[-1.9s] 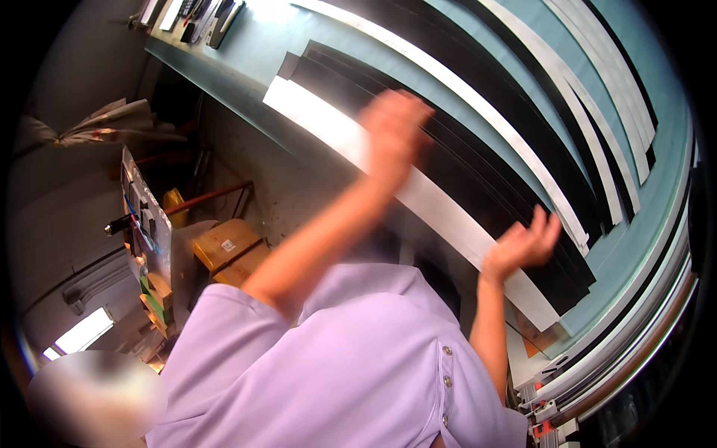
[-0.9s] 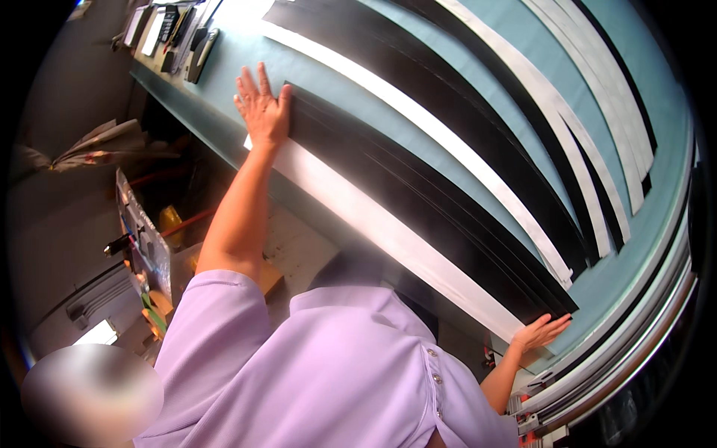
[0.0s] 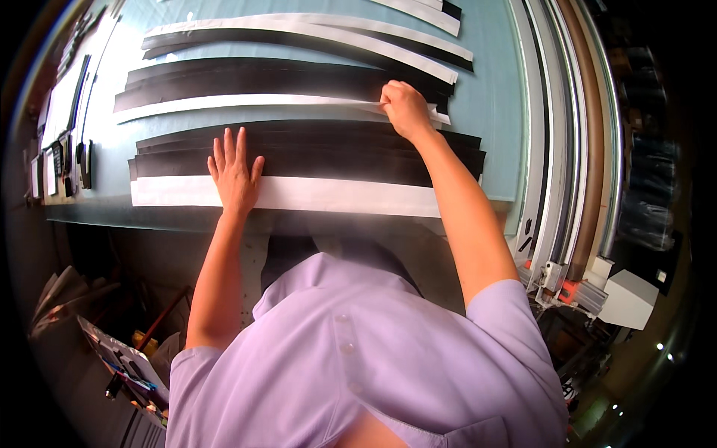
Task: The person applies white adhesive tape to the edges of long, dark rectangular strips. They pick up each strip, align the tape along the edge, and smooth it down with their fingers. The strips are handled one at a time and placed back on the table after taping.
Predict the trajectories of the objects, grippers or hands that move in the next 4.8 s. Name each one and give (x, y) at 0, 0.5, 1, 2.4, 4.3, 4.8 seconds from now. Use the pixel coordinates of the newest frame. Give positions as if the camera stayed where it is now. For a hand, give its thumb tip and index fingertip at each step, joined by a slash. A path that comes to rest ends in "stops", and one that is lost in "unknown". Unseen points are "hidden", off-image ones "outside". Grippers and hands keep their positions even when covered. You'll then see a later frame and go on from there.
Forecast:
long black strip with white edge: (286, 97) (314, 177) (312, 192) (324, 188) (324, 188) hidden
long black strip with white edge: (308, 34) (308, 34) (305, 37) (293, 209) (319, 197) (311, 199)
left hand: (259, 156)/(243, 128) (283, 164)/(296, 149) (305, 199)/(325, 178) (392, 225)/(392, 220) (415, 206)/(401, 202) (377, 199)/(366, 200)
right hand: (384, 102)/(387, 103) (416, 193)/(417, 187) (442, 90)/(442, 78) (441, 226)/(439, 220) (449, 207)/(452, 200) (452, 210)/(455, 202)

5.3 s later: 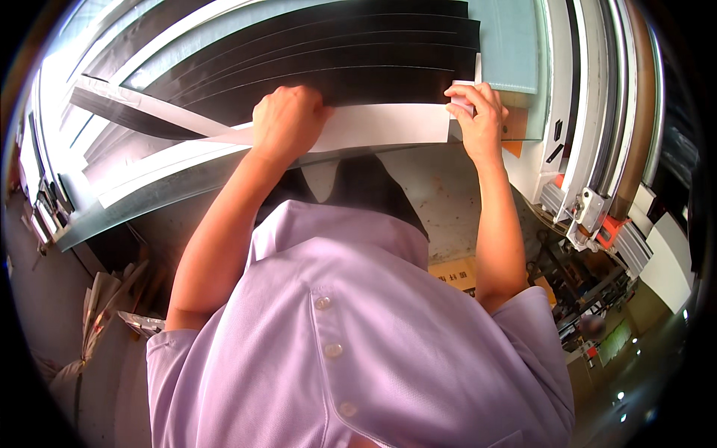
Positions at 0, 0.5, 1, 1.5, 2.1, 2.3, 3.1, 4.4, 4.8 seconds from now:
stack of long black-and-white strips: (280, 58) (280, 58) (280, 58) (280, 58) (280, 58) (280, 58) (280, 58) (222, 129) (219, 117)
long black strip with white edge: (258, 133) (253, 131) (189, 155) (168, 150) (167, 152) (162, 152) (175, 143) (184, 146) (191, 139)
left hand: (327, 110)/(312, 115) (332, 109)/(316, 113) (122, 186)/(118, 187) (112, 179)/(111, 184) (112, 180)/(107, 186) (106, 180)/(93, 180) (105, 172)/(99, 170) (89, 152)/(71, 151) (78, 157)/(66, 165)
right hand: (447, 106)/(448, 96) (331, 64)/(355, 29) (343, 61)/(367, 23) (367, 62)/(385, 27) (370, 62)/(386, 28) (367, 62)/(386, 28) (376, 60)/(380, 37) (461, 85)/(498, 72) (463, 78)/(494, 68)

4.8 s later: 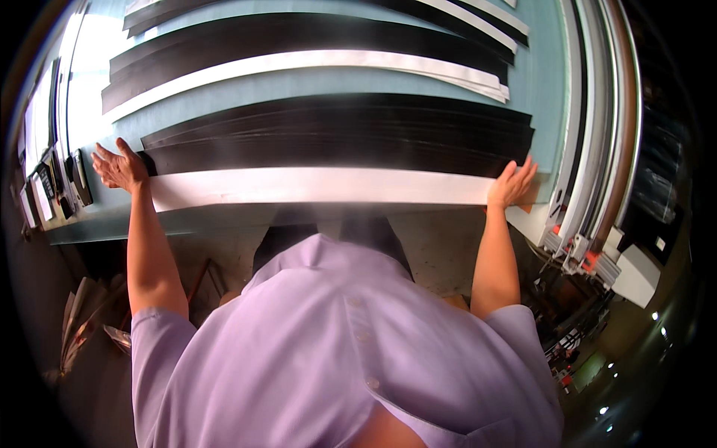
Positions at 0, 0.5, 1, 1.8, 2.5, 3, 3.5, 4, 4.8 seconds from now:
stack of long black-and-white strips: (330, 151) (341, 132) (350, 117) (359, 133) (341, 177) (335, 134) (325, 118) (337, 128) (354, 126)
long black strip with white edge: (328, 169) (349, 163) hidden hidden hidden hidden hidden hidden hidden
left hand: (122, 138)/(98, 142) (296, 161)/(295, 117) (290, 129)/(291, 88) (267, 142)/(266, 120) (283, 225)/(301, 186) (219, 178)/(208, 165) (158, 168)/(149, 141) (160, 165)/(160, 149) (193, 158)/(175, 133)
right hand: (512, 162)/(531, 156) (428, 156)/(435, 130) (445, 126)/(446, 93) (470, 152)/(469, 128) (409, 208)/(391, 176) (451, 165)/(444, 166) (456, 154)/(449, 142) (452, 158)/(456, 142) (354, 173)/(354, 170)

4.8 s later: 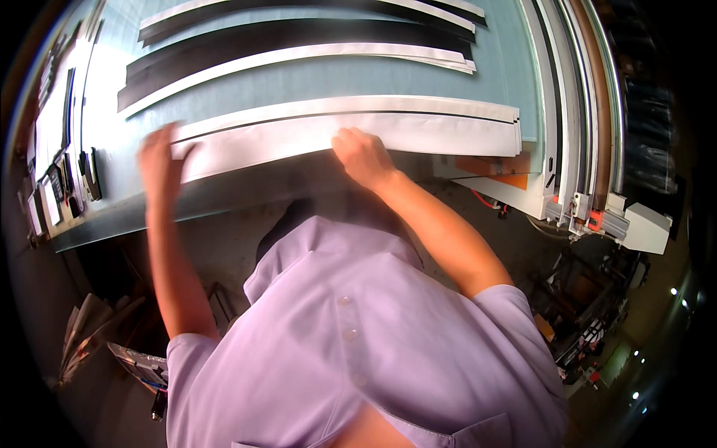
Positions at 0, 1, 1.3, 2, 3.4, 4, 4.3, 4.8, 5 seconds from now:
stack of long black-and-white strips: (342, 123) (379, 111) (377, 113) (320, 117) (301, 143) (280, 124) (286, 127) (294, 129) (298, 117)
left hand: (195, 149)/(180, 124) (277, 140)/(275, 141) (277, 139)/(271, 141) (227, 158)/(224, 158) (174, 171)/(175, 163) (172, 158)/(173, 146) (183, 154)/(182, 144) (187, 153)/(190, 147) (193, 149)/(195, 144)
right hand: (342, 151)/(342, 149) (455, 134)/(462, 132) (486, 136)/(493, 135) (397, 136)/(403, 127) (407, 125)/(407, 111) (416, 119)/(413, 112) (412, 118)/(409, 111) (425, 117)/(415, 114) (429, 109)/(418, 107)

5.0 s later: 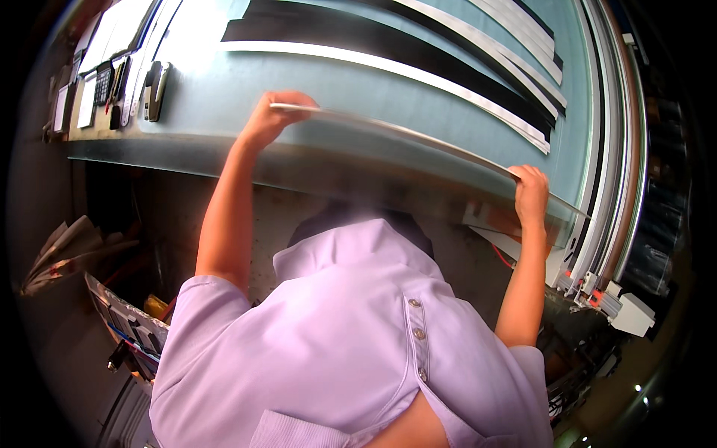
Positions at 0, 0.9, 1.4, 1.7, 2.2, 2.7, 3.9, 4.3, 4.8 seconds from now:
stack of long black-and-white strips: (426, 140) (441, 139) (426, 162) (415, 156) (409, 143) (418, 136) (415, 137) (444, 168) (447, 172)
left hand: (306, 118)/(311, 114) (327, 114)/(335, 108) (314, 120)/(328, 110) (267, 95)/(280, 81) (300, 117)/(302, 116) (299, 117)/(299, 112) (294, 118)/(294, 116) (283, 123)/(274, 114) (260, 118)/(256, 103)
right hand: (518, 176)/(511, 172) (533, 181)/(526, 165) (383, 118)/(379, 115) (354, 112)/(357, 116) (364, 107)/(355, 85) (376, 114)/(364, 88) (360, 93)/(361, 76) (515, 173)/(521, 166) (550, 221)/(550, 218)

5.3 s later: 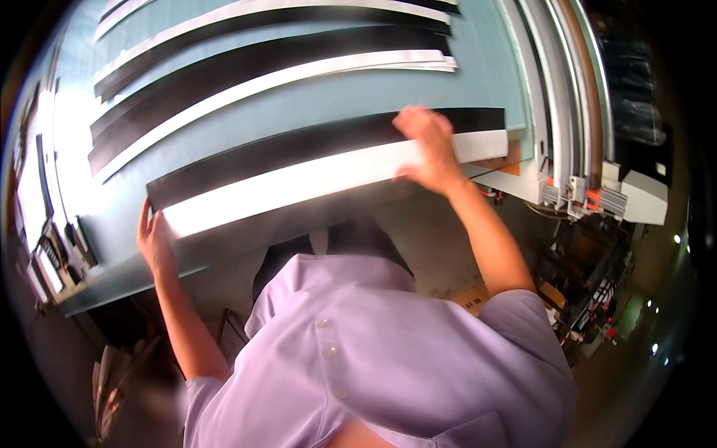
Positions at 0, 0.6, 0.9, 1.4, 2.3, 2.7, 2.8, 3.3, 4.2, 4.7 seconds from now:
stack of long black-and-white strips: (319, 160) (263, 139) (271, 124) (279, 127) (287, 121) (290, 163) (272, 183) (262, 183) (236, 186) (232, 192)
left hand: (158, 213)/(150, 199) (138, 224)/(137, 200) (161, 192)/(156, 178) (170, 175)/(170, 165) (180, 167)/(183, 159) (180, 190)/(179, 178) (176, 202)/(176, 190) (141, 203)/(130, 183) (164, 215)/(167, 205) (164, 220)/(166, 210)
right hand: (396, 170)/(400, 121) (438, 107)/(427, 104) (421, 103)/(416, 101) (419, 104)/(414, 99) (438, 95)/(424, 88) (432, 156)/(423, 135) (392, 184)/(388, 150) (192, 173)/(194, 172) (191, 185)/(168, 179) (177, 192)/(171, 185)

